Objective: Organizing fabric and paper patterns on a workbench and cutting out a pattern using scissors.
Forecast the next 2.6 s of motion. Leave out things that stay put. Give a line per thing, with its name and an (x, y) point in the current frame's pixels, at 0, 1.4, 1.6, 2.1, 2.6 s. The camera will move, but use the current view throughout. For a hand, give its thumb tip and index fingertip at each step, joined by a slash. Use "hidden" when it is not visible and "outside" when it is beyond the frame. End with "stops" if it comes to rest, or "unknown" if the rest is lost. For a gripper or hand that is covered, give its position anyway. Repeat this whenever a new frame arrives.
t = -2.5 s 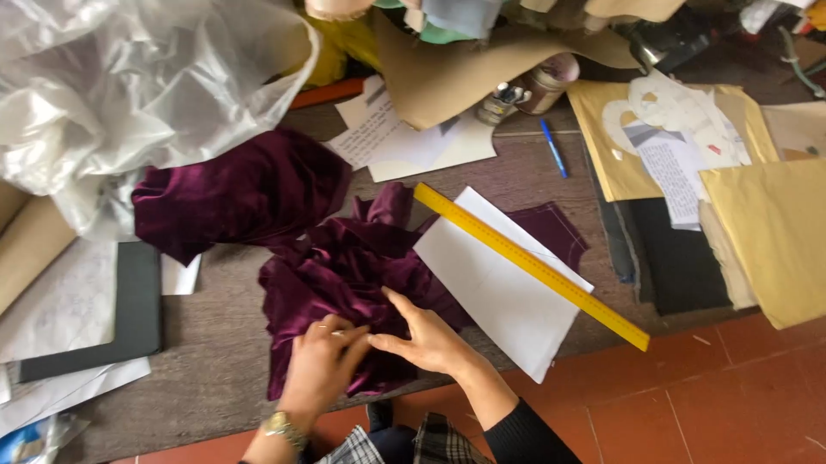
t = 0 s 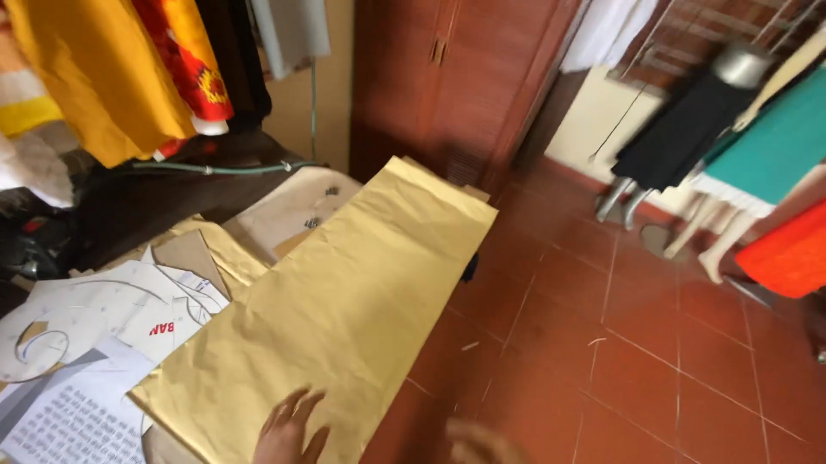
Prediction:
large yellow paper envelope: (323, 322) (331, 301) (335, 300) (296, 295) (296, 302)
stack of brown cardboard patterns: hidden (426, 143) (417, 143) (428, 199) (419, 200)
left hand: (327, 426)/(322, 391) (450, 258)/(430, 247) (434, 268)/(428, 269) (409, 261)/(397, 264) (409, 265)/(408, 270)
right hand: (461, 450)/(452, 424) (452, 180)/(438, 181) (459, 178)/(431, 180) (463, 196)/(459, 202) (458, 198)/(452, 199)

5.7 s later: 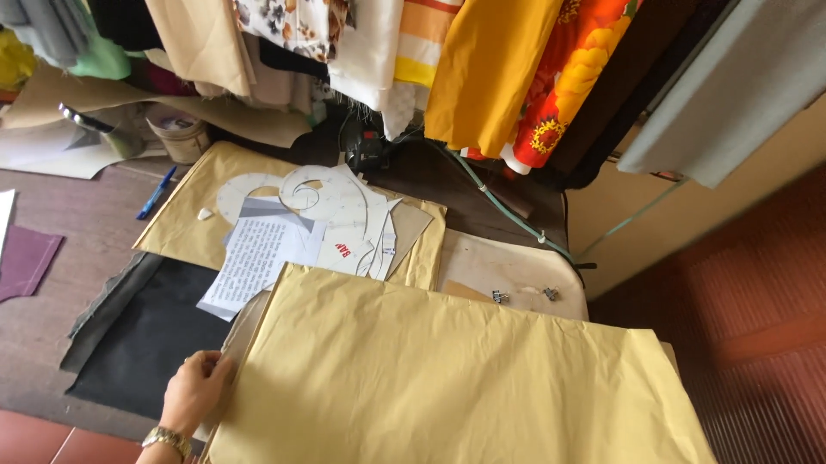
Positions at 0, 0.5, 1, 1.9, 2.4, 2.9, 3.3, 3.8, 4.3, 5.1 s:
large yellow paper envelope: (452, 380) (435, 373) (409, 362) (407, 332) (344, 260) stops
yellow envelope with paper pattern pieces: (297, 226) (297, 226) (297, 226) (297, 226) (297, 226) (315, 241) (317, 242) (336, 245) (322, 245) (278, 218)
white tailor's chalk: (205, 214) (205, 214) (205, 214) (205, 214) (205, 214) (205, 214) (205, 214) (163, 210) (119, 206) hidden
left hand: (228, 358)/(222, 362) (236, 371)/(230, 372) (236, 378)/(222, 354) (258, 433)/(239, 411) unknown

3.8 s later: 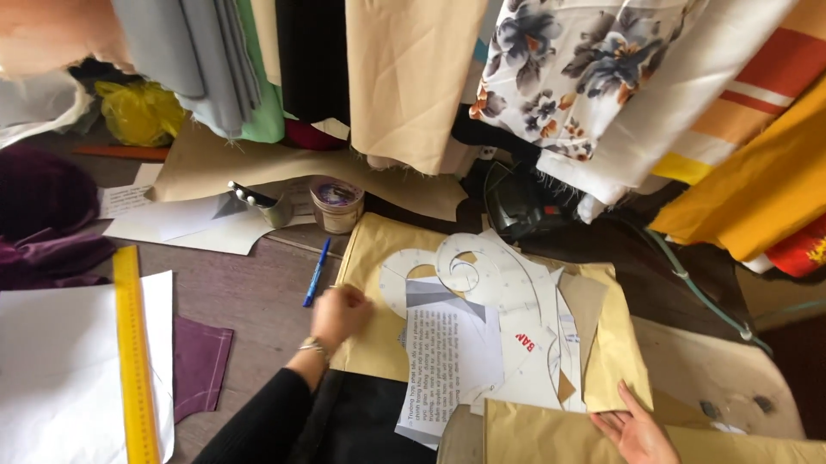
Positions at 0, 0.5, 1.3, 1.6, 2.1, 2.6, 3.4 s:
yellow envelope with paper pattern pieces: (484, 322) (473, 315) (433, 284) (429, 280) (428, 281) (438, 318) (700, 432)
white tailor's chalk: (332, 303) (286, 297) hidden hidden hidden hidden (304, 300)
left hand: (364, 306)/(367, 303) (309, 291)/(292, 292) (318, 270)/(314, 270) (314, 267)/(311, 259) (311, 269)/(311, 266) (303, 312)/(302, 321) (493, 390)/(491, 385)
right hand: (619, 385)/(609, 382) (595, 387)/(597, 384) (556, 337)/(550, 337) (525, 328)/(524, 340) (501, 335)/(490, 337) (515, 379)/(505, 382) outside

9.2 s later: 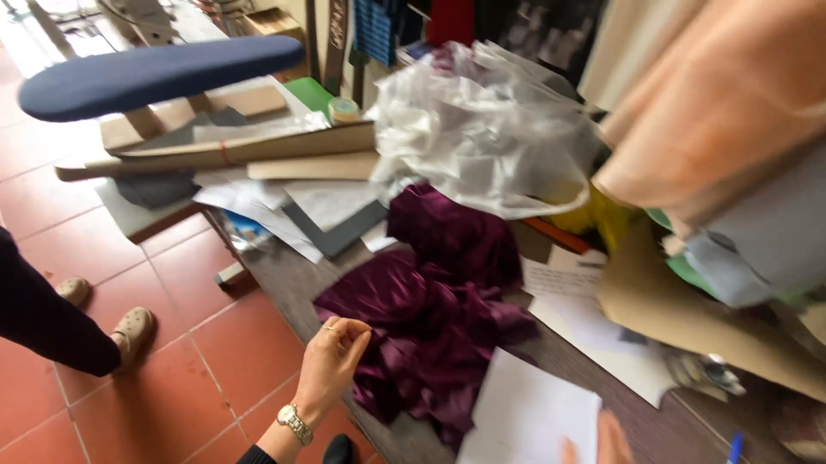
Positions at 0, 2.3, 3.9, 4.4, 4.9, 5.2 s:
translucent plastic bag: (480, 129) (480, 129) (476, 146) (576, 133) (573, 139) (488, 149)
roll of brown paper: (226, 152) (211, 136) (311, 153) (308, 148) (318, 157) (298, 148)
left hand: (367, 336)/(368, 336) (243, 152)/(244, 153) (282, 209)/(291, 202) (281, 196)/(279, 173) (269, 198)/(281, 200) (261, 195)/(270, 181)
right hand: (566, 440)/(599, 412) (367, 251)/(369, 267) (437, 158)/(439, 129) (606, 108)/(597, 112) (599, 121)/(592, 128) (440, 152)/(458, 130)

